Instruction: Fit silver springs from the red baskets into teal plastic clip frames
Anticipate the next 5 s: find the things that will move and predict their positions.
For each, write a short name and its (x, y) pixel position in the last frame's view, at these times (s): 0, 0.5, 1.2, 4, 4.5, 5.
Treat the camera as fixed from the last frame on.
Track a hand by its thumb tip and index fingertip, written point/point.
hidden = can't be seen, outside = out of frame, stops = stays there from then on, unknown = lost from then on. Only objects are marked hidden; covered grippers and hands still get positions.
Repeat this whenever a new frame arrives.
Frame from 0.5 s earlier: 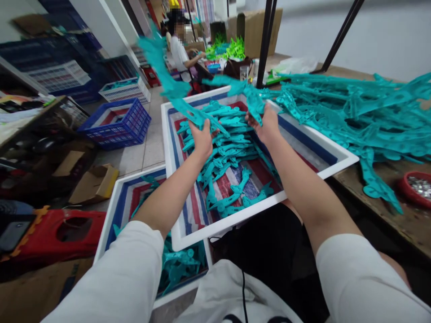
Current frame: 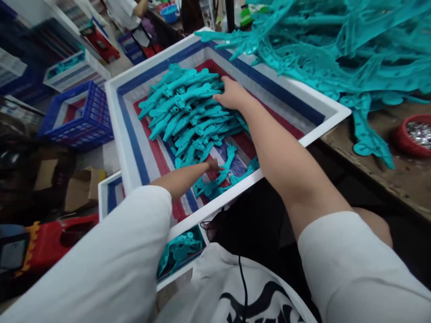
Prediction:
long teal plastic frame: (202, 168) (198, 152) (138, 74) hidden hidden hidden
long teal plastic frame: (246, 172) (246, 172) (246, 172) (246, 172) (220, 148) (136, 72)
right hand: (211, 98)/(217, 82) (219, 110)/(210, 93) (178, 111)/(176, 95) (210, 99)/(208, 98) (209, 115)/(206, 105) (168, 121)/(168, 95)

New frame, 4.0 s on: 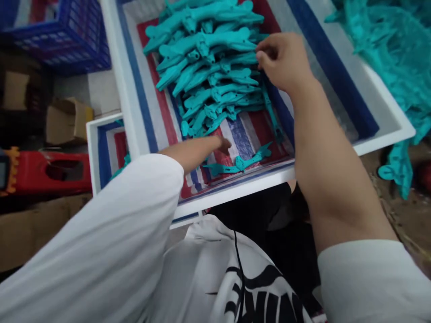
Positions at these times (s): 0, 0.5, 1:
long teal plastic frame: (239, 164) (225, 120) outside
right hand: (257, 61)/(253, 58) (245, 83)/(244, 67) (204, 77)/(207, 34)

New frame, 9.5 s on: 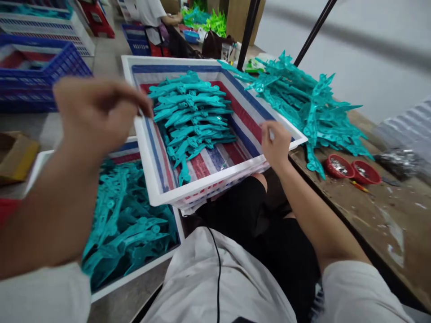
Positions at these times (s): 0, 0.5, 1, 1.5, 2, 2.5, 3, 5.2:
long teal plastic frame: hidden (202, 88) (202, 93) (205, 82) (222, 64) (185, 70) outside hidden
left hand: (144, 104)/(158, 98) (189, 108)/(173, 100) (180, 114)/(169, 98) (191, 76)/(184, 49) (238, 131)/(230, 121) (212, 92)/(204, 91) (204, 84)/(188, 82) unknown
right hand: (261, 120)/(254, 125) (214, 79)/(217, 96) (216, 95)/(218, 104) (210, 124)/(212, 106) (214, 89)/(232, 82) (205, 94)/(207, 98) (207, 81)/(217, 94) (207, 115)/(209, 86)

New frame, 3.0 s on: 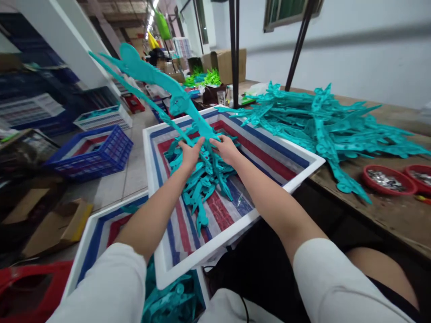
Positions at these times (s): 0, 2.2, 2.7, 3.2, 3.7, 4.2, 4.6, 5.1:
long teal plastic frame: hidden (194, 123) (185, 120) (211, 118) (121, 179) hidden hidden hidden
long teal plastic frame: hidden hidden hidden (177, 134) (195, 104) (211, 76) (348, 100) hidden
right hand: (204, 135)/(215, 141) (210, 161)/(208, 135) (206, 140)/(202, 131) (231, 127)/(222, 132) (191, 156)/(189, 142) (227, 119)/(227, 120) (223, 149)/(224, 149) (223, 156)/(219, 154)

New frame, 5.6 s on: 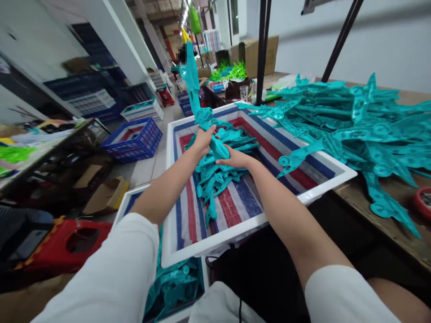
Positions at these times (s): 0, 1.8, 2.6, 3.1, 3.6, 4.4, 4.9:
long teal plastic frame: hidden (200, 132) (303, 40) hidden hidden hidden hidden
long teal plastic frame: hidden hidden hidden (224, 156) (221, 144) (217, 122) (180, 148)
left hand: (220, 120)/(212, 124) (229, 152)/(228, 146) (227, 148)/(228, 150) (214, 167)/(212, 162) unknown
right hand: (215, 162)/(218, 145) (207, 144)/(206, 143) (251, 95)/(240, 109) (241, 130)/(238, 132) (233, 135)/(232, 137) (218, 146)/(218, 129) unknown

